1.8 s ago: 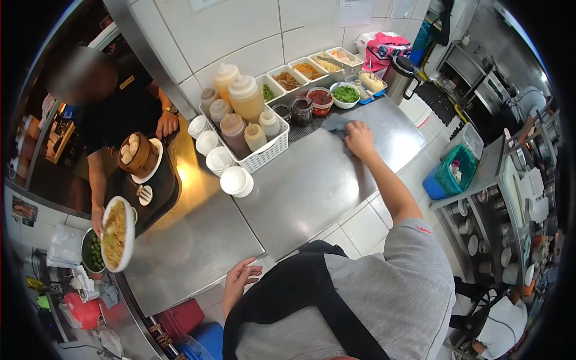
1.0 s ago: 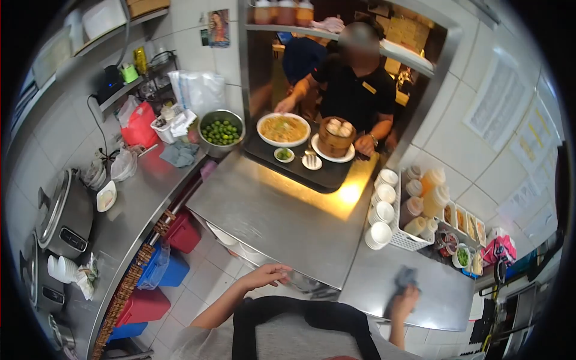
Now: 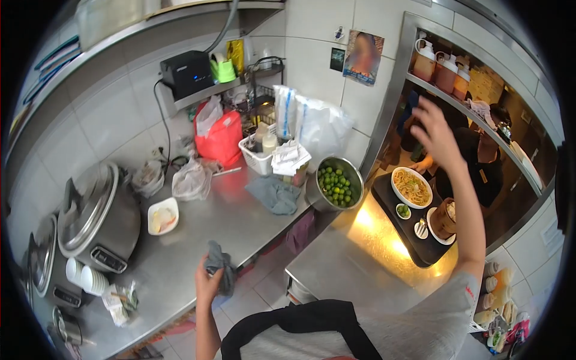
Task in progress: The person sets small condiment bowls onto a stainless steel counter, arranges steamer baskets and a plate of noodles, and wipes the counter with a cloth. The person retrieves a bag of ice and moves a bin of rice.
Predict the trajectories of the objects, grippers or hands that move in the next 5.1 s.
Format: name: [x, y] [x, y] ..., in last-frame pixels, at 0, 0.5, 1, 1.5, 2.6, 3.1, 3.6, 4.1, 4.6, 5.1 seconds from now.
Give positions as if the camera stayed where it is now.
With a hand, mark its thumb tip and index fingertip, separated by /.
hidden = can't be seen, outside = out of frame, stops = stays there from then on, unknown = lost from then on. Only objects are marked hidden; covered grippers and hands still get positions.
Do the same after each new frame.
small dark grey cloth: [219, 267] [218, 229] [223, 205] [217, 199] [217, 199] [212, 218] [269, 194] [277, 191] stops
white paper order slip: hidden hidden outside [281, 203] [289, 158] stops
left hand: [222, 268]/[213, 251] [236, 242]/[226, 218] [245, 218]/[233, 196] [281, 198]/[274, 180] [245, 194]/[245, 187] [192, 254]/[191, 247] [175, 267]/[172, 259] [195, 308]/[187, 298] outside outside
right hand: [416, 128]/[418, 111] [411, 13]/[416, 5] [422, 5]/outside [287, 225]/[281, 214] [301, 197]/[299, 188] [224, 223]/[218, 216] [263, 213]/[256, 194] [220, 229]/[208, 215] [181, 359]/[162, 350] outside/[184, 353]

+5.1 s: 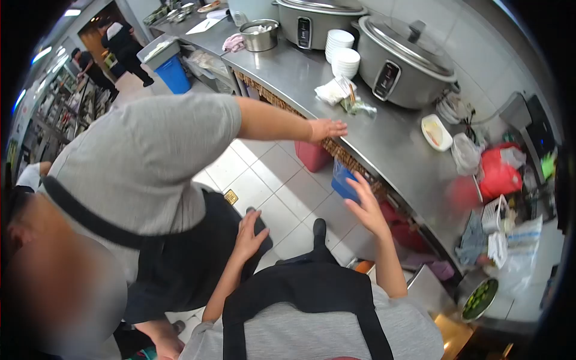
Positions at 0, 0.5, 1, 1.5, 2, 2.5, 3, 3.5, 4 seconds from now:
left hand: [267, 228]/[259, 210] [316, 153]/[313, 138] [212, 171]/[214, 172] [204, 226]/[204, 230] [179, 167]/[179, 170] [170, 142]/[171, 145] [166, 126]/[167, 128] [167, 123]/[168, 126] [159, 127]/[158, 132]
right hand: [346, 200]/[349, 178] [331, 144]/[324, 134] [262, 104]/[258, 100] [198, 111]/[197, 108] [214, 74]/[210, 66] [230, 68]/[232, 66] [218, 77]/[222, 69] [217, 78]/[222, 70] [197, 77]/[202, 72]

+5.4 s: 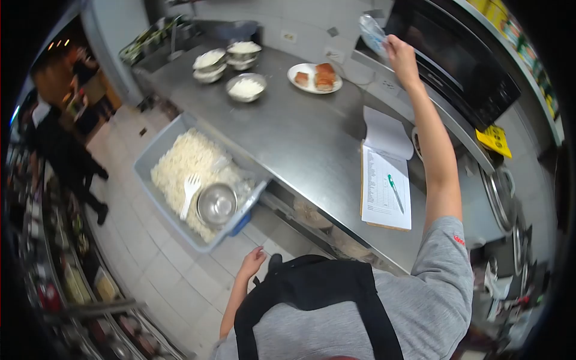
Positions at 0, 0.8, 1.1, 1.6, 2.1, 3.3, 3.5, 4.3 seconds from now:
clear plastic bag with blue print: [374, 36] [395, 306] [407, 345] [427, 344] [376, 315] [381, 24] [380, 28] [395, 45]
left hand: [264, 253]/[262, 245] [388, 301]/[386, 304] [416, 338]/[413, 341] [441, 330]/[443, 326] [380, 312]/[381, 297] [212, 260]/[210, 254] [220, 259]/[217, 256] [205, 244]/[204, 246]
right hand: [385, 39]/[387, 41] [428, 332]/[430, 327] outside/[435, 358] [450, 356]/[453, 348] [404, 324]/[402, 319] [367, 31]/[375, 24] [368, 36]/[375, 26] [244, 218]/[241, 196]

